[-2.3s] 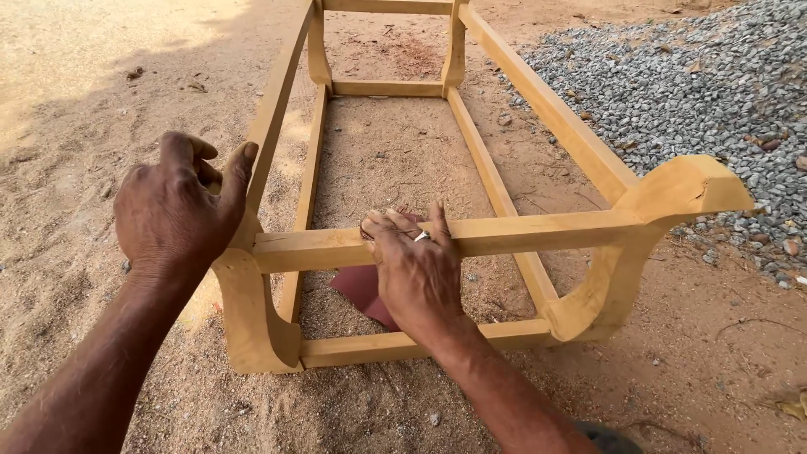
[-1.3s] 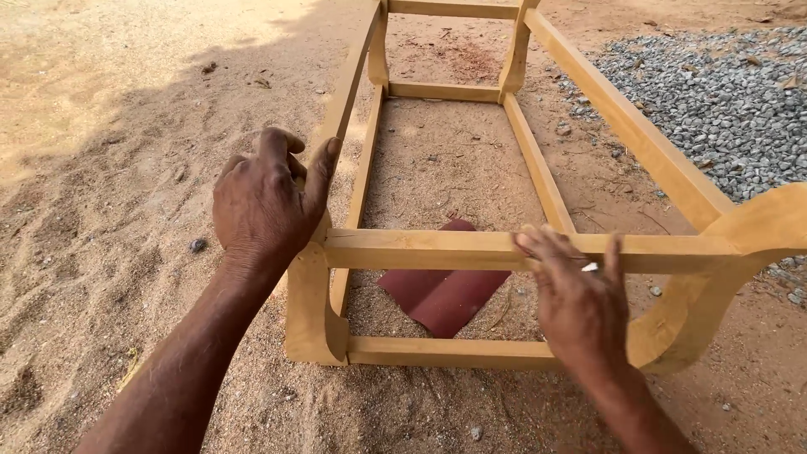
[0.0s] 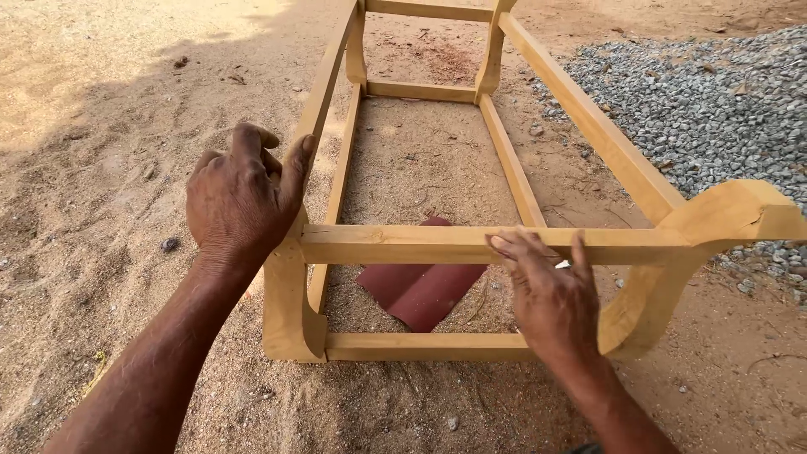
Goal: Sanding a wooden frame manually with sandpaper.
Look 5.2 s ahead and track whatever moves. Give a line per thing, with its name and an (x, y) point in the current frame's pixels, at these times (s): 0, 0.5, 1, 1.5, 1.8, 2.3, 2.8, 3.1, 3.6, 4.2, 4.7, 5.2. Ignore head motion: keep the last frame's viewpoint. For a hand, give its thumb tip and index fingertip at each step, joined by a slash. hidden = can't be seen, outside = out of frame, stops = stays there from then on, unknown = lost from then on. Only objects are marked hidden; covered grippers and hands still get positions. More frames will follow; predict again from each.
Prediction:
small folded maroon sandpaper piece: (499, 242) (548, 243) (557, 241) (550, 239) (330, 281) (602, 303) outside (731, 308) (528, 217) (503, 238) (615, 183) (698, 267)
left hand: (309, 148)/(267, 151) (309, 149)/(264, 148) (309, 148)/(265, 150) (312, 147)/(274, 153) (301, 147)/(275, 154) (424, 271)/(337, 221) outside/(805, 326) (547, 263)/(507, 213) (447, 374)/(433, 360) (430, 382)/(417, 369) (417, 368)/(403, 341) (449, 283)/(372, 222)
right hand: (513, 263)/(503, 245) (557, 260)/(547, 242) (556, 257)/(555, 235) (546, 256)/(545, 233) (353, 284)/(339, 279) (635, 305)/(624, 295) outside outside (539, 233)/(525, 202) (556, 233)/(552, 200) (583, 211)/(578, 176) (702, 280)/(698, 248)

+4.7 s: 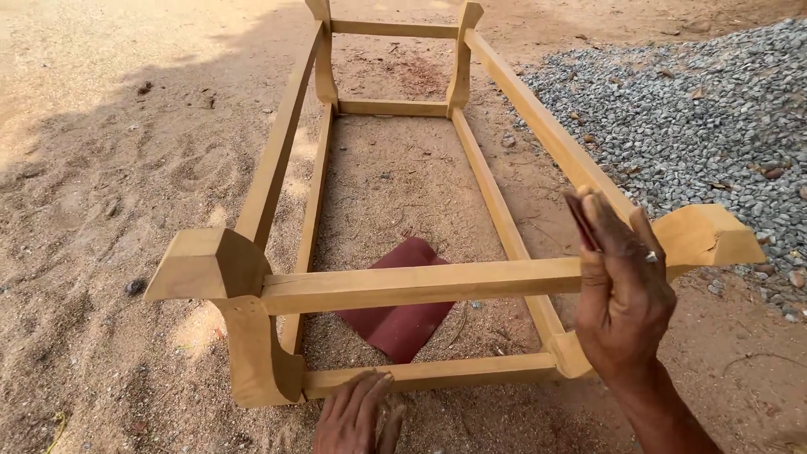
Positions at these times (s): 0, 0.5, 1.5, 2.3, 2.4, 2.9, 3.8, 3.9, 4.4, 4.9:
small folded maroon sandpaper piece: (583, 222) (670, 303) (708, 381) (634, 353) (660, 356) (789, 371) (587, 259) (613, 255) (521, 271) (515, 273)
left hand: (398, 407)/(382, 380) (424, 325)/(341, 265) (472, 316)/(456, 261) (560, 331)/(509, 256) (615, 334)/(572, 255) (590, 310)/(561, 260) (486, 309)/(457, 271) (488, 306)/(454, 271) (484, 306)/(455, 265) (483, 307)/(447, 271)
right hand: (554, 249)/(546, 216) (674, 316)/(668, 283) (732, 379)/(712, 352) (662, 358)/(634, 333) (681, 362)/(658, 334) (800, 372)/(794, 345) (610, 273)/(600, 249) (627, 273)/(621, 246) (537, 279)/(535, 260) (536, 291)/(529, 265)

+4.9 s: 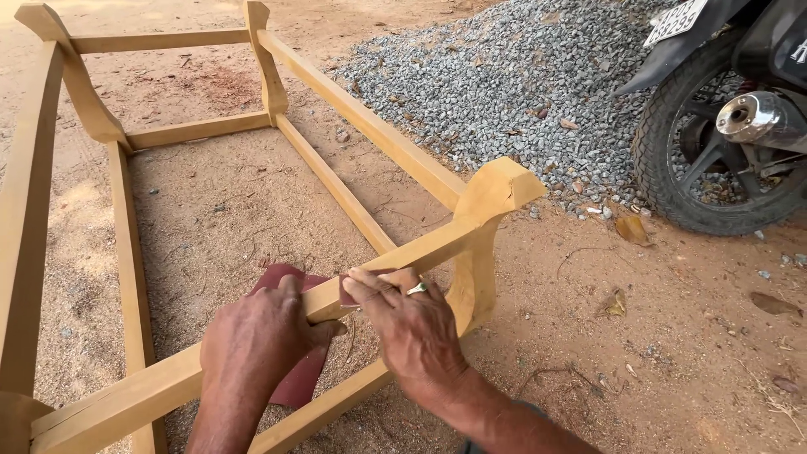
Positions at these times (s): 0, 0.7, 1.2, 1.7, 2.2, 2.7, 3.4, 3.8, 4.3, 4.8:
small folded maroon sandpaper piece: (354, 289) (372, 277) (350, 291) (426, 248) (425, 241) (378, 273) (452, 241) (444, 241) (447, 242) (404, 265)
left hand: (339, 332)/(288, 308) (342, 332)/(290, 303) (344, 333)/(296, 300) (342, 335)/(289, 308) (342, 334)/(288, 311) (344, 327)/(290, 306) (349, 331)/(289, 312) (343, 331)/(282, 323) (345, 334)/(280, 329) (346, 333)/(284, 319)
right hand: (380, 300)/(366, 275) (399, 273)/(396, 258) (372, 303)/(359, 273) (438, 272)/(417, 244) (444, 248)/(429, 234) (397, 280)/(384, 263) (483, 257)/(449, 238) (465, 262)/(452, 230) (474, 266)/(449, 229) (438, 275)/(418, 246)

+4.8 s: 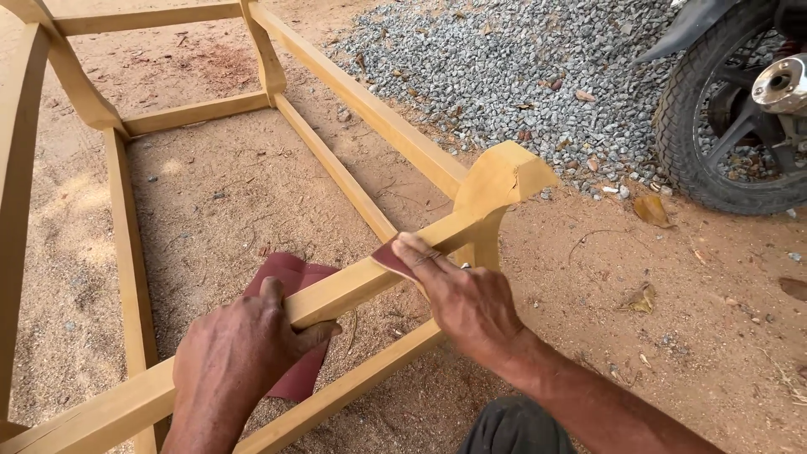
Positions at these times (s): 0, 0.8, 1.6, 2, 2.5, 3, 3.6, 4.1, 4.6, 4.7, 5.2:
small folded maroon sandpaper piece: (396, 259) (448, 222) (452, 227) (453, 224) (438, 209) (456, 223) (437, 204) (449, 209) (462, 229) (439, 204) (442, 208)
right hand: (433, 268)/(411, 237) (481, 238)/(460, 208) (471, 249)/(458, 210) (472, 247)/(458, 209) (456, 229)/(449, 205) (472, 244)/(463, 212) (461, 224)/(449, 205) (466, 231)/(457, 209) (481, 255)/(464, 216) (469, 234)/(456, 209) (458, 229)/(450, 203)

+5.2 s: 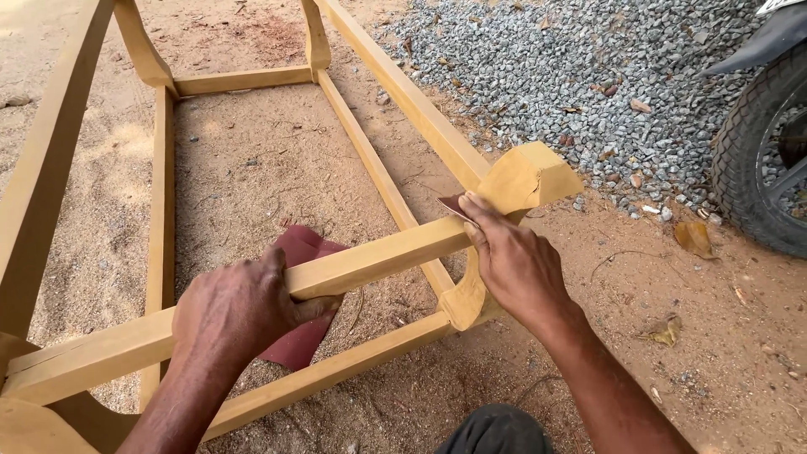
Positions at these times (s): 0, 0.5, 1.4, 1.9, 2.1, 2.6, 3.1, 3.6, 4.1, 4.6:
small folded maroon sandpaper piece: (458, 207) (474, 235) (461, 205) (457, 210) (448, 232) (460, 204) (472, 226) (480, 221) (458, 204) (468, 228)
left hand: (333, 311)/(269, 290) (337, 314)/(272, 296) (337, 318)/(275, 299) (337, 315)/(275, 290) (341, 312)/(277, 298) (339, 312)/(274, 291) (337, 310)/(275, 291) (336, 310)/(278, 295) (334, 316)/(276, 283) (333, 304)/(277, 272)
right hand: (471, 230)/(467, 203) (495, 260)/(484, 227) (486, 228)/(480, 204) (468, 232)/(466, 211) (470, 254)/(467, 219) (475, 222)/(475, 197) (500, 241)/(483, 212) (503, 247)/(491, 209) (479, 223)/(476, 200) (497, 241)/(478, 217)

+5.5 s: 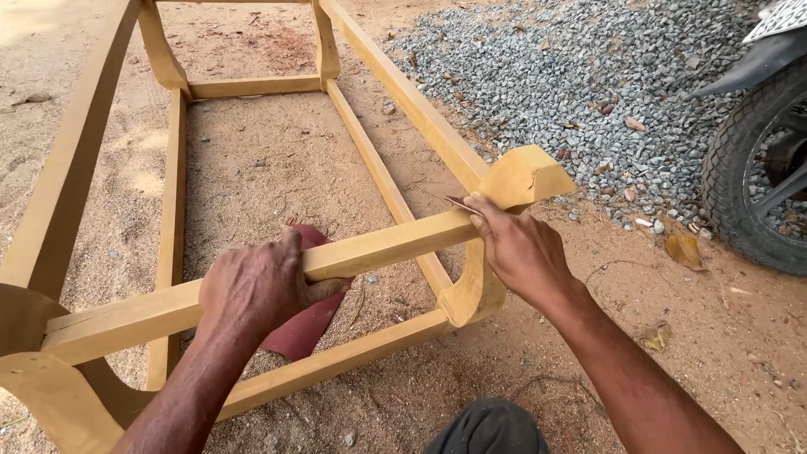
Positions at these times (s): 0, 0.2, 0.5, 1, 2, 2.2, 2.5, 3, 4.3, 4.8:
small folded maroon sandpaper piece: (464, 206) (470, 225) (462, 215) (462, 225) (484, 210) (513, 194) (429, 233) (516, 173) (502, 96) (508, 99)
left hand: (343, 291)/(292, 258) (342, 294)/(288, 267) (343, 297)/(284, 277) (342, 296)/(282, 278) (343, 297)/(283, 269) (344, 297)/(285, 269) (342, 293)/(286, 268) (338, 296)/(280, 268) (544, 323)/(497, 304) (529, 277)/(482, 205)
right hand: (483, 230)/(479, 207) (484, 243)/(482, 218) (486, 242)/(479, 212) (479, 246)/(480, 216) (493, 222)/(473, 219) (530, 209)/(506, 203) (473, 244)/(437, 220) (505, 214)/(503, 178) (515, 114)/(514, 130) (520, 113)/(515, 123)

